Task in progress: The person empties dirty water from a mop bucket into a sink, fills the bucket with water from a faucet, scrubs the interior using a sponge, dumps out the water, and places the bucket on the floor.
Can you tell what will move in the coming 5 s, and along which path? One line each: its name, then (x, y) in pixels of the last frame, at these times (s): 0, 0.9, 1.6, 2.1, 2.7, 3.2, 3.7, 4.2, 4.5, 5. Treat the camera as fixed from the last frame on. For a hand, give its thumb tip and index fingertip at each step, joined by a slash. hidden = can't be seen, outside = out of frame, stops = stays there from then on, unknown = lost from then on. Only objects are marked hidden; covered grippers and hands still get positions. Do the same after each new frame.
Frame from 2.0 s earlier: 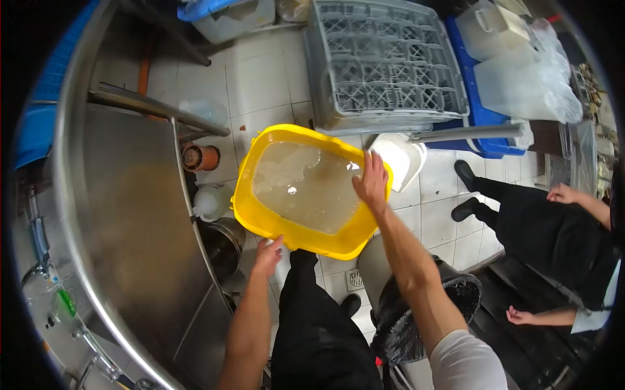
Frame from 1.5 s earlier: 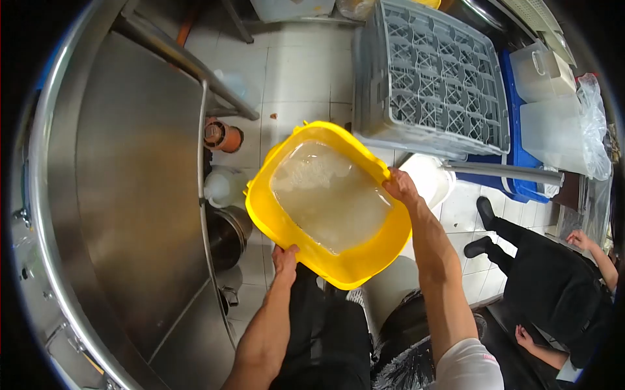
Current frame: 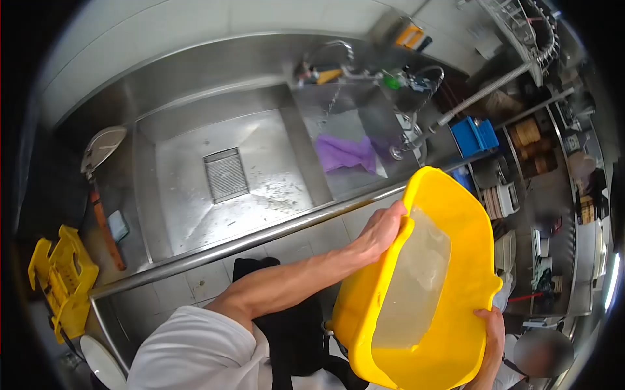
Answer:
yellow mop bucket: (420, 281) (280, 338) (236, 359) (221, 356) (262, 338) (299, 296) (301, 267) (247, 221) (244, 196) (251, 191)
left hand: (407, 207)/(408, 224) (203, 263)/(217, 269) (172, 288)/(185, 291) (162, 283)/(173, 287) (207, 250)/(221, 251) (246, 236)/(257, 238) (247, 217)/(260, 219) (199, 188)/(217, 197) (203, 208)/(219, 211) (227, 236)/(240, 240)
right hand: (480, 308)/(475, 298) (408, 326)/(421, 305) (336, 336)/(381, 307) (343, 267)/(371, 268) (400, 256)/(402, 276) (431, 207)/(439, 235) (418, 135)/(439, 173) (355, 69)/(366, 101) (316, 54)/(332, 74) (253, 60)/(269, 67)

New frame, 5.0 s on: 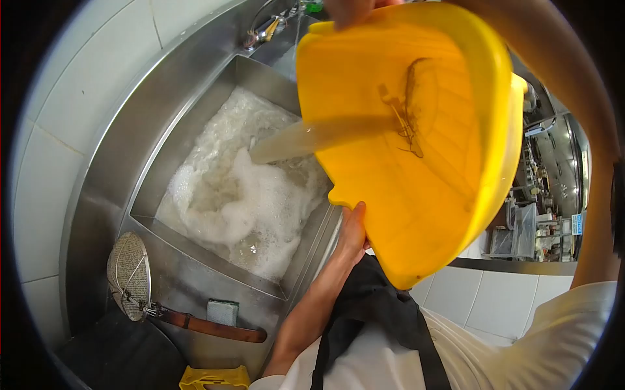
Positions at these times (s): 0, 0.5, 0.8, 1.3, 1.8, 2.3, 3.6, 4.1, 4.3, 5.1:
yellow mop bucket: (410, 136) (415, 163) (427, 170) (460, 163) (492, 155) (562, 193) (263, 140) (223, 142) (238, 113) (207, 164)
purple cloth: (322, 79) (322, 79) (322, 79) (322, 79) (322, 79) (322, 79) (322, 79) (322, 82) (311, 91) (329, 73)
chrome gooseneck faucet: outside outside outside outside outside outside outside outside outside (268, 8)
left hand: (361, 199)/(366, 195) (367, 200)/(361, 218) (374, 194)/(367, 216) (375, 195)/(370, 202) (407, 189)/(394, 176) (441, 227)/(428, 190) (180, 158)/(174, 152) (179, 100)/(168, 97) (242, 83)/(232, 81) (208, 231)/(193, 244)
right hand: (363, 27)/(373, 31) (333, 53)/(325, 52) (367, 51)/(352, 49) (466, 85)/(474, 86) (516, 120)/(511, 113) (573, 100)/(562, 82) (349, 161)/(351, 152) (337, 63)/(339, 68) (329, 72)/(330, 77) (290, 1)/(290, 3)

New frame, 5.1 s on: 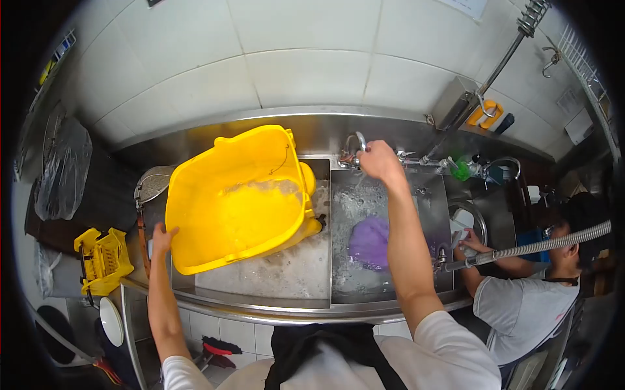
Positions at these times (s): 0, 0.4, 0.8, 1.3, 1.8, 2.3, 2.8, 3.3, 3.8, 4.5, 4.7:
yellow mop bucket: (241, 200) (252, 207) (248, 207) (249, 224) (219, 217) (260, 223) (256, 211) (258, 198) stops
chrome gooseneck faucet: (357, 139) (358, 140) (363, 139) (363, 139) (363, 139) (363, 139) (363, 139) (363, 139) (340, 135) (332, 130) (332, 130)
left hand: (174, 225)/(167, 219) (183, 253)/(183, 247) (164, 230)/(162, 221) (214, 281)/(202, 263) (135, 253)/(141, 225) (205, 187)/(223, 176) (291, 309)/(299, 278) (349, 237)/(346, 210) (344, 145)/(342, 127) (290, 157)/(295, 149) (292, 154)/(301, 151)
right hand: (362, 150)/(369, 152) (349, 149)/(366, 143) (290, 242)/(305, 230) (291, 215)/(301, 201) (238, 302)/(240, 285) (213, 311)/(218, 299) (380, 183)/(377, 188) (361, 153)/(359, 162) (360, 169)/(363, 158) (302, 147)/(296, 151) (297, 155)/(297, 157)

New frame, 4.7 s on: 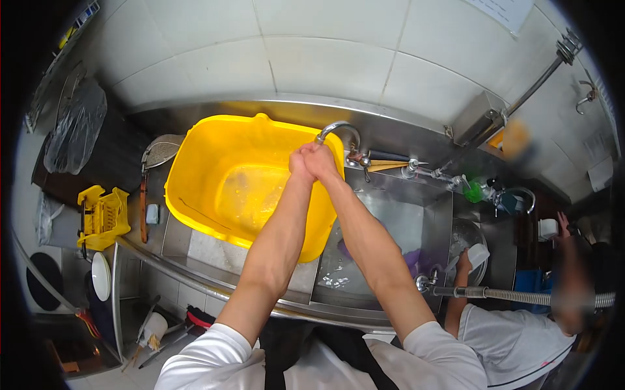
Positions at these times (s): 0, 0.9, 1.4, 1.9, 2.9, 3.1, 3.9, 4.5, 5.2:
spray nozzle with metal hose: (432, 287) (432, 287) (435, 264) (387, 207) (362, 202) (357, 194) (351, 199) (357, 186) (355, 199)
left hand: (301, 143)/(310, 141) (308, 172)/(308, 173) (230, 209)/(229, 195) (188, 173)/(195, 177) (195, 210)/(194, 199) (174, 224)/(176, 214) (166, 249)/(168, 246) stops
right hand: (303, 145)/(302, 147) (417, 296)/(434, 288) (441, 267)/(456, 251) (503, 256)/(474, 241) (473, 202)/(437, 199) (468, 198)/(427, 201) (432, 191)/(397, 203) (436, 173)/(408, 166) (441, 181)/(410, 195)

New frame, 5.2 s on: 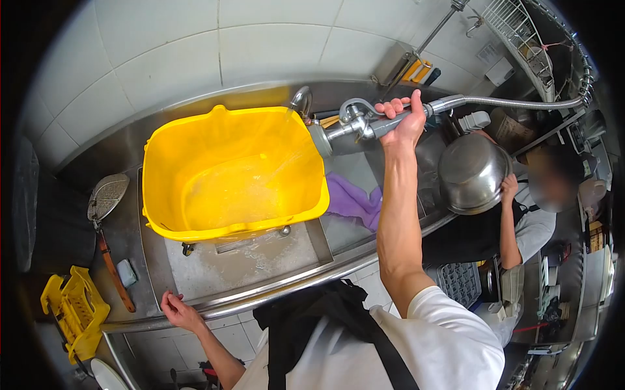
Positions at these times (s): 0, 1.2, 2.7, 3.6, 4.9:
spray nozzle with metal hose: (352, 132) (373, 113) (419, 181) stops
left hand: (169, 293)/(169, 289) (168, 294)/(168, 290) (301, 238)/(302, 239) (153, 237)/(145, 232) (237, 148)/(242, 153)
right hand: (420, 88)/(407, 100) (429, 94)/(423, 104) (366, 160)/(361, 164) (361, 162)/(359, 164) (397, 226)/(394, 227)

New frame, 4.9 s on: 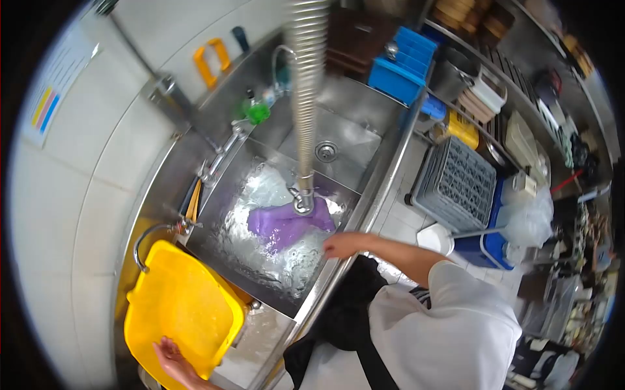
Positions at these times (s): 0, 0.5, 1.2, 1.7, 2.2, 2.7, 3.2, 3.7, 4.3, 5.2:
dark green sponge: (283, 75) (283, 75) (283, 75) (283, 75) (317, 164) (311, 117) (286, 67) stops
left hand: (155, 343)/(162, 335) (335, 234)/(338, 242) (313, 237)/(315, 241) (325, 261)/(316, 261) (227, 194)/(220, 193) (246, 117)/(242, 109) (244, 113)/(240, 116) (241, 110)/(237, 115) (238, 108)/(236, 116) (295, 245)/(290, 247)
right hand: (327, 252)/(328, 249) (303, 95)/(299, 103) (299, 106)/(300, 112) (296, 95)/(296, 100) (322, 163)/(314, 151) (307, 115)/(314, 103) (284, 68)/(292, 57) (292, 110)/(297, 116) (291, 99)/(296, 107) (286, 96)/(287, 102)

